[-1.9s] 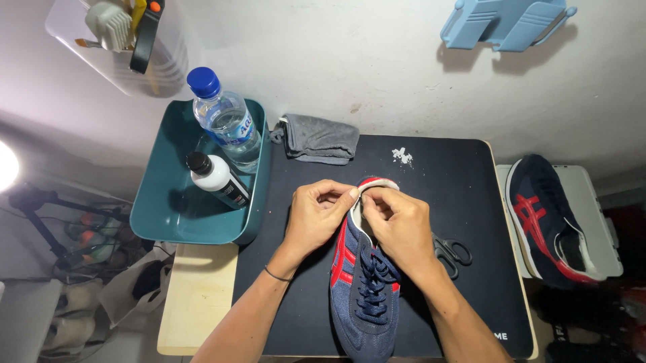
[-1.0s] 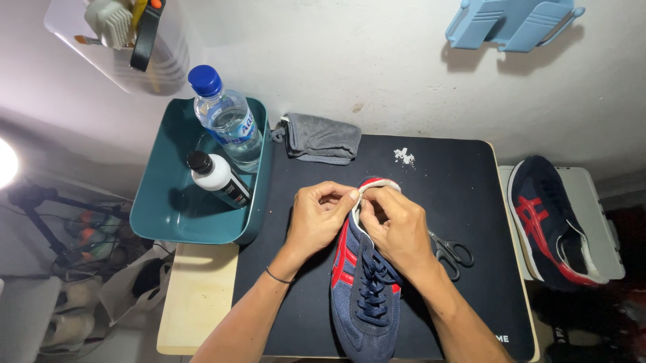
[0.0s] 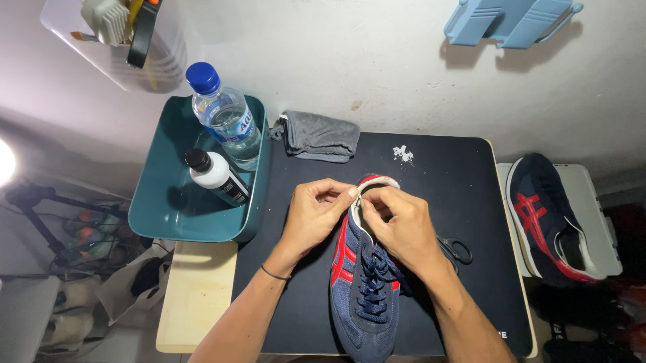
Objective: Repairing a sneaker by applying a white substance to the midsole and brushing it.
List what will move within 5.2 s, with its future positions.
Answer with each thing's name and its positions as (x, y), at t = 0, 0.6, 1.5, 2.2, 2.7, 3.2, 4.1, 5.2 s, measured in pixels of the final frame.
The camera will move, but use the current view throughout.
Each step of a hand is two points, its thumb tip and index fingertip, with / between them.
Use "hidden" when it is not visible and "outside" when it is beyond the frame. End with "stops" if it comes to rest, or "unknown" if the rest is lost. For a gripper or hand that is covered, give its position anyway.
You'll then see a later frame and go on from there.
navy sneaker with red stripes: (365, 268) (365, 268) (367, 269) (369, 268) (381, 233) (364, 220) (364, 214) (359, 221)
left hand: (358, 192)/(357, 187) (359, 194)/(358, 188) (349, 184)/(349, 186) (353, 189)/(347, 183) (385, 240)/(365, 172) (368, 212)/(364, 173) (359, 211)/(363, 175) (349, 176)/(377, 207)
right hand: (361, 200)/(360, 202) (394, 187)/(389, 194) (405, 168)/(410, 167) (387, 191)/(382, 177) (396, 177)/(389, 184) (396, 180)/(379, 169) (408, 177)/(400, 197) (433, 193)/(405, 159)

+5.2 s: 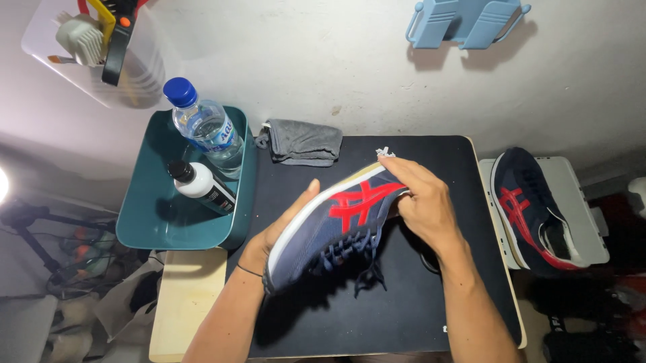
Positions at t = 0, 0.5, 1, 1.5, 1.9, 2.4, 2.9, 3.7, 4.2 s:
navy sneaker with red stripes: (338, 222) (344, 182) (336, 175) (331, 177) (328, 178) (331, 182) stops
left hand: (323, 179)/(355, 208) (248, 163)/(339, 179) (284, 171)/(330, 168) (330, 208)/(296, 152) (315, 210)/(286, 161) (314, 209)/(296, 161) (316, 207)/(302, 160) (325, 213)/(300, 158) (327, 211)/(294, 160)
right hand: (411, 191)/(380, 160) (418, 189)/(399, 157) (394, 203)/(386, 164) (360, 229)/(365, 196) (361, 214)/(381, 230) (359, 217)/(375, 244) (368, 208)/(377, 235) (365, 223)/(371, 238) (365, 220)/(376, 235)

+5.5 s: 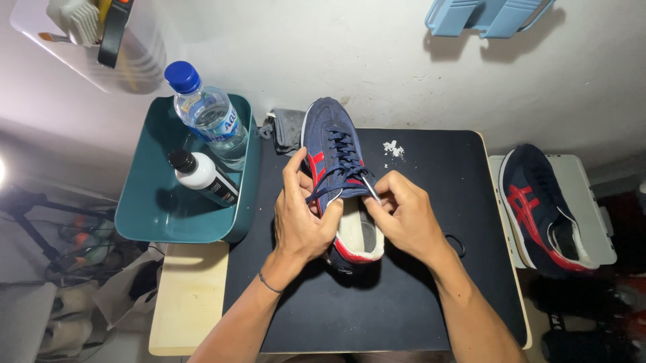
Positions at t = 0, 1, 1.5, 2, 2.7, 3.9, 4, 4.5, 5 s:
navy sneaker with red stripes: (341, 182) (334, 200) (333, 202) (336, 189) (381, 149) (371, 154) (370, 157) (358, 160) (361, 161)
left hand: (336, 205)/(304, 153) (297, 165)/(303, 171) (304, 161)/(316, 156) (286, 158)/(317, 145) (343, 189)/(341, 184) (361, 159)/(409, 165) (366, 156)/(416, 165) (362, 163)/(398, 170) (367, 164)/(399, 174)
right hand: (369, 201)/(375, 196) (396, 177)/(401, 207) (376, 190)/(382, 211) (386, 188)/(352, 194) (405, 193)/(439, 138) (396, 203)/(445, 128) (396, 202)/(442, 129) (394, 212)/(420, 138) (399, 210)/(413, 146)

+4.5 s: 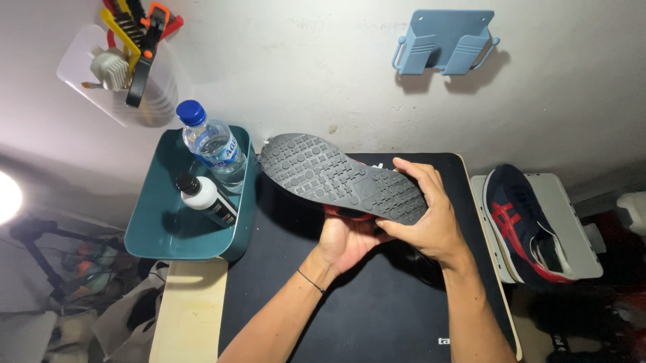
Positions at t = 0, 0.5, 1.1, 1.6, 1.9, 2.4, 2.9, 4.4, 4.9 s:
navy sneaker with red stripes: (343, 180) (347, 182) (347, 183) (355, 172) (354, 172) (346, 183) (356, 178) (332, 242) (328, 262)
left hand: (348, 183)/(380, 189) (352, 185)/(381, 192) (334, 184)/(376, 188) (360, 197)/(411, 221) (368, 201)/(390, 194) (391, 214)/(387, 197) (383, 207)/(394, 210) (331, 245)/(311, 203) (314, 258)/(325, 239)
right hand: (377, 226)/(395, 160) (382, 224)/(391, 167) (379, 220)/(390, 169) (391, 220)/(409, 163) (387, 223)/(406, 165) (382, 226)/(391, 170) (398, 209)/(396, 165) (404, 242)/(411, 238) (366, 251)/(360, 262)

